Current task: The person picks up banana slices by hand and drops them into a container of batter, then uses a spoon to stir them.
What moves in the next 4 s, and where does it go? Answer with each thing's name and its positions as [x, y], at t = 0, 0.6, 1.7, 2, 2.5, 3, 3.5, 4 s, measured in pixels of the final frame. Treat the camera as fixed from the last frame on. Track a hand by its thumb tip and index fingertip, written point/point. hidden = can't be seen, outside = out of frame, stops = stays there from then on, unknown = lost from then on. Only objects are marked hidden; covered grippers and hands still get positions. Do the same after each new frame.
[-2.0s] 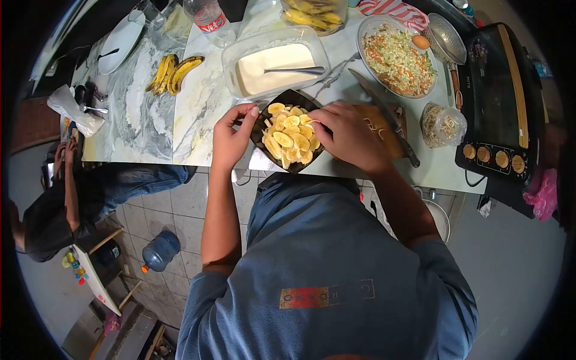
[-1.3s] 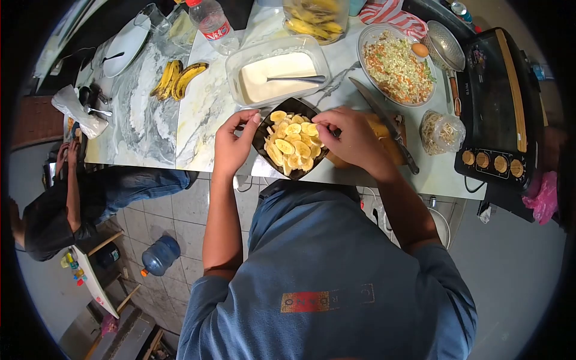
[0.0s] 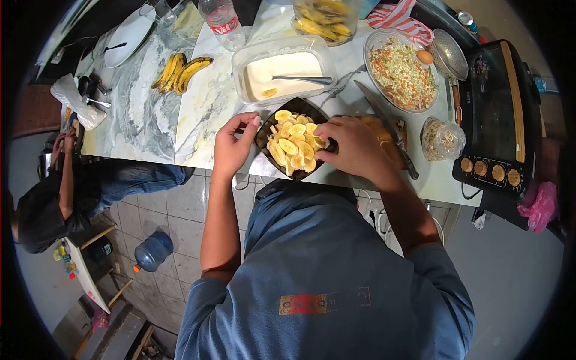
banana slice: hidden [323, 136] [277, 83] stops
right hand: [321, 149]/[321, 134] [326, 139]/[328, 135] [329, 104]/[328, 95] [321, 135]/[314, 123] [321, 134]/[312, 124] [325, 138]/[322, 134] [326, 138]/[326, 134] [327, 139]/[327, 138]

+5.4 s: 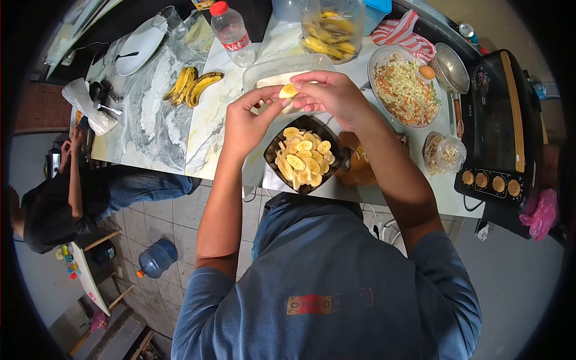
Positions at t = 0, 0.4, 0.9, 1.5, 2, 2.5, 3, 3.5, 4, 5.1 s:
banana slice: [287, 92] [285, 90] [283, 88] [286, 88] [290, 86] [293, 86] [288, 85] [266, 80] [265, 91] [262, 93]
banana slice: [291, 90] [291, 88] [288, 86] [291, 85] [295, 83] [297, 82] [294, 76] [309, 66] [304, 78] [304, 78]
left hand: [285, 105]/[281, 91] [282, 99]/[282, 88] [280, 92]/[277, 88] [286, 91]/[282, 85] [289, 91]/[283, 79] [292, 91]/[287, 79] [290, 88]/[285, 79] [269, 82]/[264, 77] [266, 92]/[260, 85] [260, 132]/[258, 126]
right hand: [297, 87]/[291, 83] [291, 95]/[290, 88] [294, 87]/[291, 88] [299, 85]/[297, 77] [305, 84]/[301, 79] [306, 83]/[300, 82] [298, 79]/[292, 84] [308, 73]/[311, 68] [317, 84]/[318, 73] [287, 136]/[301, 131]

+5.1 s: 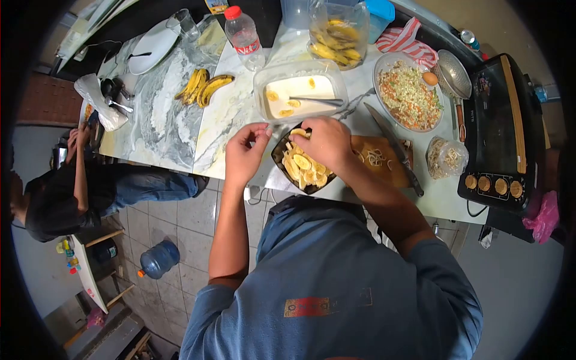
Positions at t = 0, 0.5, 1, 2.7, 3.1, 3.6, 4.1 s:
banana slice: [299, 134] [296, 136] [296, 137] [322, 89] [316, 90] stops
right hand: [295, 137]/[308, 132] [298, 138]/[305, 131] [295, 140]/[299, 129] [322, 93]/[326, 85] [323, 110]/[324, 100] [315, 151]/[313, 140] [321, 174]/[323, 163]

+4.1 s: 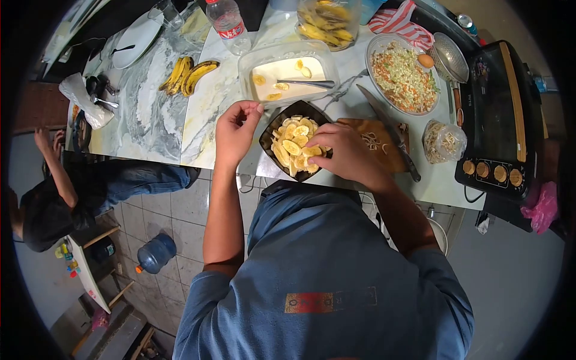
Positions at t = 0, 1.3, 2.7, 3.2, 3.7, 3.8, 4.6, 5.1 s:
banana slice: [311, 151] [287, 58] stops
banana slice: hidden hidden [295, 72] [281, 61] stops
right hand: [313, 160]/[315, 148] [311, 129]/[302, 119] [292, 77]/[295, 70] [292, 102]/[289, 92] [296, 150]/[294, 133] [299, 149]/[298, 132] [296, 147]/[298, 145] [309, 93]/[310, 86]

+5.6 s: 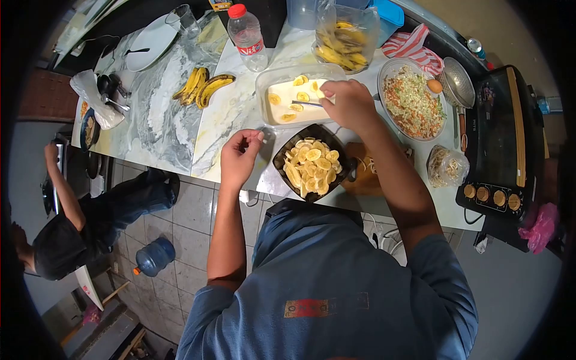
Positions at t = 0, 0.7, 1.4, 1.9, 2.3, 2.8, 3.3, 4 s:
metal spoon: [311, 103] [300, 95] [330, 76] [317, 78] [309, 86] [304, 84] [316, 91] [322, 104]
left hand: [261, 135]/[260, 135] [261, 115]/[260, 130] [262, 115]/[260, 122] [263, 115]/[260, 118] unknown
right hand: [321, 99]/[321, 91] [317, 100]/[320, 99] [348, 97]/[347, 94] [342, 98]/[340, 96] [333, 98]/[332, 98] [332, 99]/[331, 98] [339, 98]/[336, 97] [333, 117]/[337, 106]

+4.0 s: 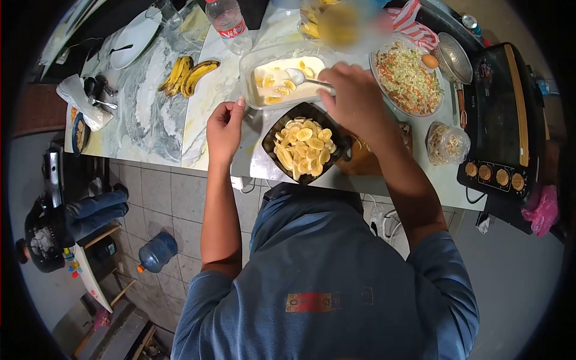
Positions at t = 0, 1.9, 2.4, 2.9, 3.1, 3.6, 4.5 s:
banana slice: hidden hidden hidden hidden [297, 134] [292, 124] [261, 93]
left hand: [242, 100]/[243, 112] [236, 121]/[235, 128] [261, 108]/[257, 115] [257, 112]/[253, 118] [255, 113]/[252, 119] [250, 112]/[248, 117] [249, 114]/[247, 121]
right hand: [322, 94]/[325, 81] [311, 92]/[308, 86] [307, 136]/[305, 121] [304, 137]/[289, 130] [305, 136]/[297, 131] [299, 124]/[297, 119] [306, 137]/[299, 125]

